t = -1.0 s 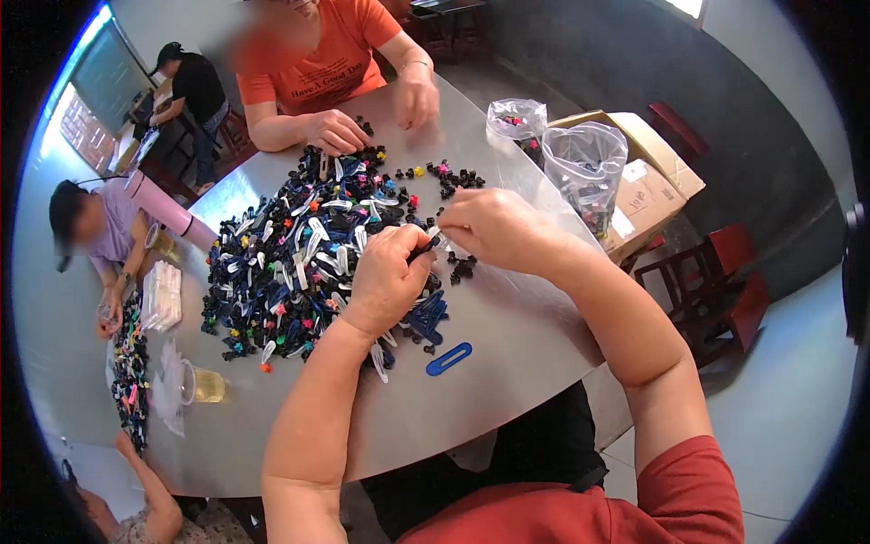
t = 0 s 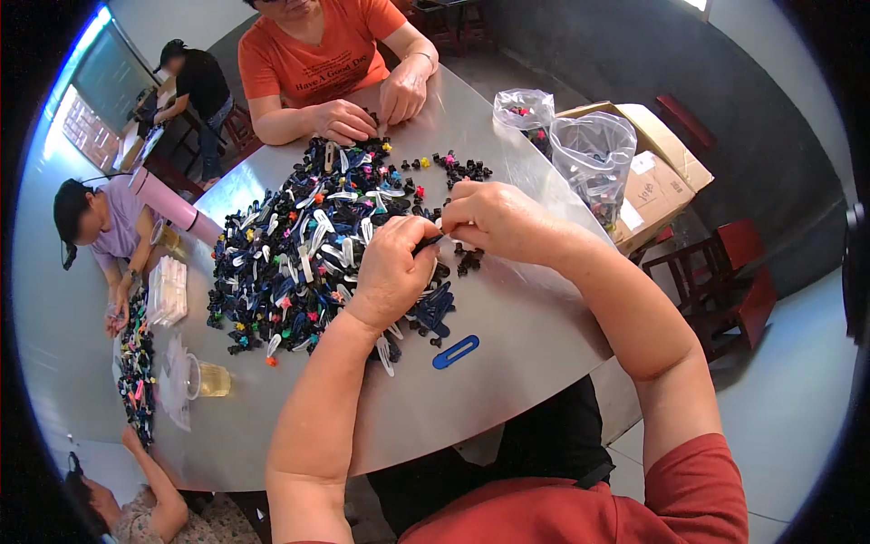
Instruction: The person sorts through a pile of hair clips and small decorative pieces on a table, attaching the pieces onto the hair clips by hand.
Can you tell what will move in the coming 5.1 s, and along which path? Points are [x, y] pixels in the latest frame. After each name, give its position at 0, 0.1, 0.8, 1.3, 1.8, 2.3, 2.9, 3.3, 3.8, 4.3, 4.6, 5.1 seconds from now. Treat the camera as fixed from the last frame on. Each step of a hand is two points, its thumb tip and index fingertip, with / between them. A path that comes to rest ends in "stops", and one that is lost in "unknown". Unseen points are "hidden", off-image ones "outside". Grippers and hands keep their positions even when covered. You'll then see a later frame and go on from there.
silver-white snap hair clip: hidden [443, 220] [443, 220] [442, 220] [448, 209] [539, 108] hidden hidden hidden hidden hidden hidden
dark blue snap hair clip: hidden hidden hidden hidden hidden hidden hidden [425, 232] [436, 222] [557, 102] hidden hidden
bunch of dark hair clips: [424, 243] [425, 241] [422, 224] [422, 231] [421, 231] [419, 239] [422, 240] [408, 235] [408, 240] [415, 241] hidden hidden
left hand: [434, 248]/[433, 236] [435, 249]/[434, 235] [420, 228]/[422, 222] [421, 240]/[424, 213] [421, 243]/[426, 213] [422, 246]/[423, 231] [417, 243]/[426, 230] [420, 233]/[420, 221] [417, 241]/[421, 214] [420, 243]/[426, 217] [418, 240]/[422, 216] [424, 228]/[437, 203]
right hand: [455, 235]/[451, 231] [461, 226]/[458, 222] [503, 167]/[500, 158] [462, 223]/[459, 215] [466, 210]/[458, 202] [553, 122]/[546, 116] [560, 119]/[559, 114] [446, 242]/[437, 228] [455, 225]/[447, 218] [573, 112]/[569, 105] [595, 112]/[597, 110] [559, 95]/[567, 85]

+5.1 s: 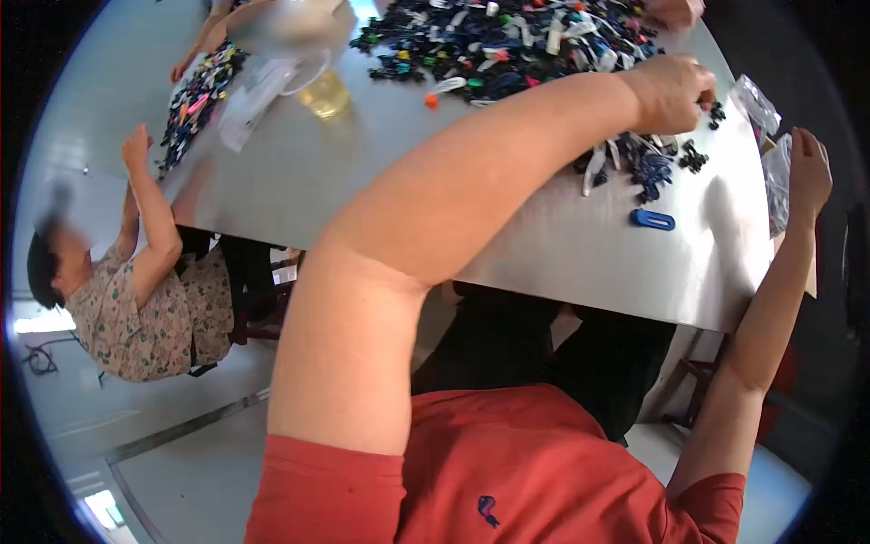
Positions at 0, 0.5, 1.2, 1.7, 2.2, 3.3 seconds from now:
left hand: [693, 106]/[708, 100] [678, 15]/[693, 43] [650, 28]/[656, 51] [679, 102]/[649, 99] [691, 88]/[686, 96] [609, 179]/[609, 87]
right hand: [796, 128]/[801, 128] [778, 109]/[781, 105] [766, 113]/[767, 109] [649, 145]/[651, 125] [671, 130]/[672, 115] [704, 119]/[694, 93]

